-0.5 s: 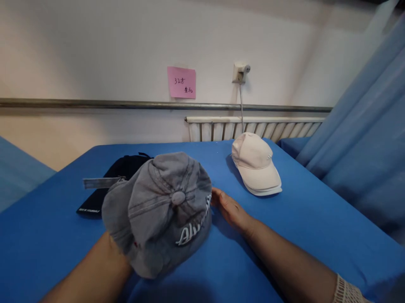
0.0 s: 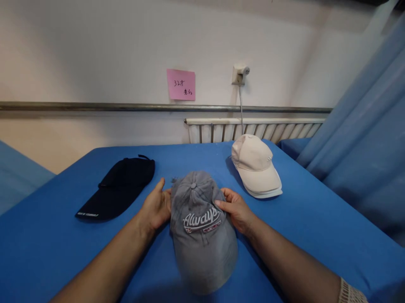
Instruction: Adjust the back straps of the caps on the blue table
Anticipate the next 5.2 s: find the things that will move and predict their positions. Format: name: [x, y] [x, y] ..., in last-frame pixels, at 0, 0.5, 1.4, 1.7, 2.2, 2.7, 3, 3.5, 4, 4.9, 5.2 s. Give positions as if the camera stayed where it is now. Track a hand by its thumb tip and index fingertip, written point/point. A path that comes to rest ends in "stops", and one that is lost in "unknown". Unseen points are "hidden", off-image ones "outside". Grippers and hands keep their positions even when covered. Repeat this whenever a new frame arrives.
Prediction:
gray cap with white "Always" lettering: [201, 226] [203, 237] [207, 220] [207, 221] [214, 218] [204, 183] [223, 112] [257, 145] [256, 153] [255, 155] [255, 159]
left hand: [175, 175]/[187, 188] [176, 189]/[195, 205] [179, 189]/[176, 185] [190, 210]/[178, 228] [198, 227]/[199, 229] [190, 190]/[190, 189] [211, 127]/[211, 128] [245, 154]/[236, 150] [249, 172]/[238, 164] [244, 181]/[239, 172] [212, 191]/[214, 183]
right hand: [214, 203]/[217, 199] [236, 185]/[219, 192] [227, 189]/[226, 186] [229, 199]/[231, 204] [227, 189]/[225, 185] unknown

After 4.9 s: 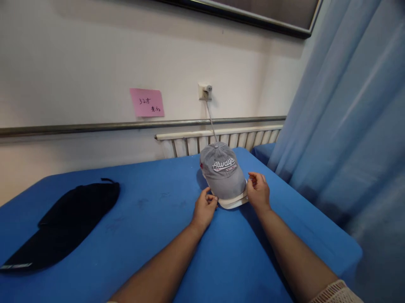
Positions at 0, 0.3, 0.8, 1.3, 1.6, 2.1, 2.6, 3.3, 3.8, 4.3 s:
black cap: [67, 222] [67, 222] [69, 220] [78, 214] [160, 208] [148, 218] [144, 214] [147, 216] [140, 223] [158, 214]
left hand: [217, 197]/[213, 187] [183, 213]/[186, 204] [89, 224]/[75, 215] [92, 219]/[99, 216] [127, 223]/[135, 220] [131, 226]/[138, 218] [153, 236]/[160, 238] [115, 230]/[120, 234] [123, 219]/[127, 224] [145, 232]/[147, 240]
right hand: [250, 180]/[248, 175] [226, 199]/[222, 193] [168, 248]/[161, 244] [167, 251]/[161, 250] [188, 218]/[192, 209] [188, 218]/[191, 211] [188, 215]/[187, 211] [186, 221]/[180, 215] [168, 252]/[160, 257] [185, 225]/[182, 224]

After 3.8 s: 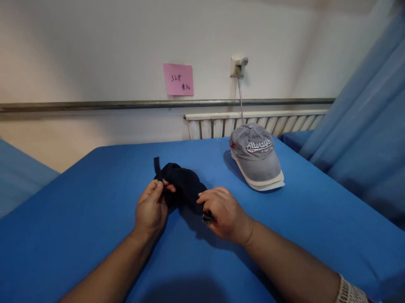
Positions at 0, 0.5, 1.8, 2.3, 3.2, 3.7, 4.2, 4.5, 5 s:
black cap: [182, 185] [193, 182] [191, 181] [191, 182] [189, 184] stops
left hand: [166, 180]/[168, 185] [185, 193]/[186, 201] [197, 199]/[197, 200] [196, 198]/[196, 203] [200, 203]/[193, 213] [201, 204]/[194, 214] [202, 205]/[196, 214] [204, 208]/[195, 216] [205, 209]/[194, 216]
right hand: [207, 213]/[202, 215] [215, 196]/[213, 194] [202, 207]/[201, 199] [210, 216]/[208, 211] [213, 211]/[215, 207] [215, 210]/[215, 207] [215, 214]/[210, 207] [215, 218]/[212, 211] [215, 217]/[213, 211]

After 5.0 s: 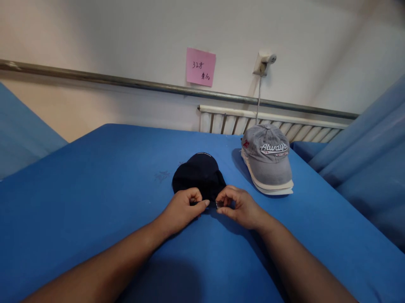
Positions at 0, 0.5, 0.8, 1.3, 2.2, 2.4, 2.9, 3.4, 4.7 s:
left hand: [210, 201]/[199, 207] [211, 204]/[205, 209] [212, 205]/[207, 210] stops

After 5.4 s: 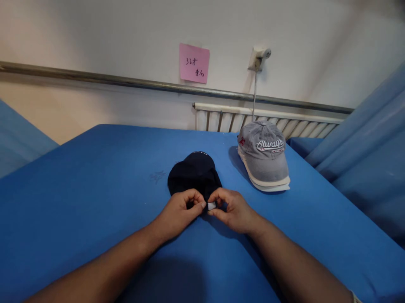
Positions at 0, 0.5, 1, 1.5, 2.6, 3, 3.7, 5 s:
left hand: [207, 203]/[204, 208] [206, 205]/[203, 209] [209, 210]/[209, 201] [204, 205]/[202, 203] [202, 200]/[202, 190] [200, 198]/[204, 193] [202, 200]/[207, 199] [201, 201]/[207, 195]
right hand: [211, 212]/[210, 208] [210, 210]/[210, 205] [207, 204]/[208, 201] [214, 193]/[216, 191] [210, 199]/[202, 190] [209, 198]/[204, 192] [209, 198]/[205, 199] [213, 199]/[208, 193]

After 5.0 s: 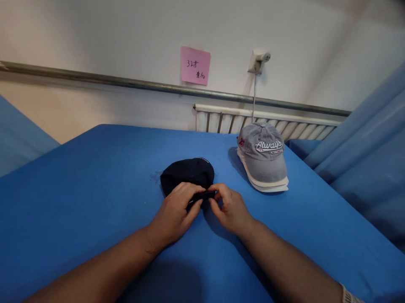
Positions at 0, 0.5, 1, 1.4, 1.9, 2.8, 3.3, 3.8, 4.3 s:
left hand: [200, 200]/[206, 194] [195, 190]/[193, 182] [198, 195]/[197, 180] [197, 203]/[205, 191] [197, 197]/[200, 195] [201, 199]/[204, 197] [198, 191]/[196, 200] [198, 198]/[194, 198] [200, 200]/[203, 195]
right hand: [213, 199]/[207, 193] [212, 196]/[205, 194] [205, 207]/[209, 194] [212, 204]/[207, 198] [204, 206]/[206, 198] [209, 204]/[207, 204] [215, 204]/[210, 207] [214, 204]/[206, 207] [213, 202]/[207, 203]

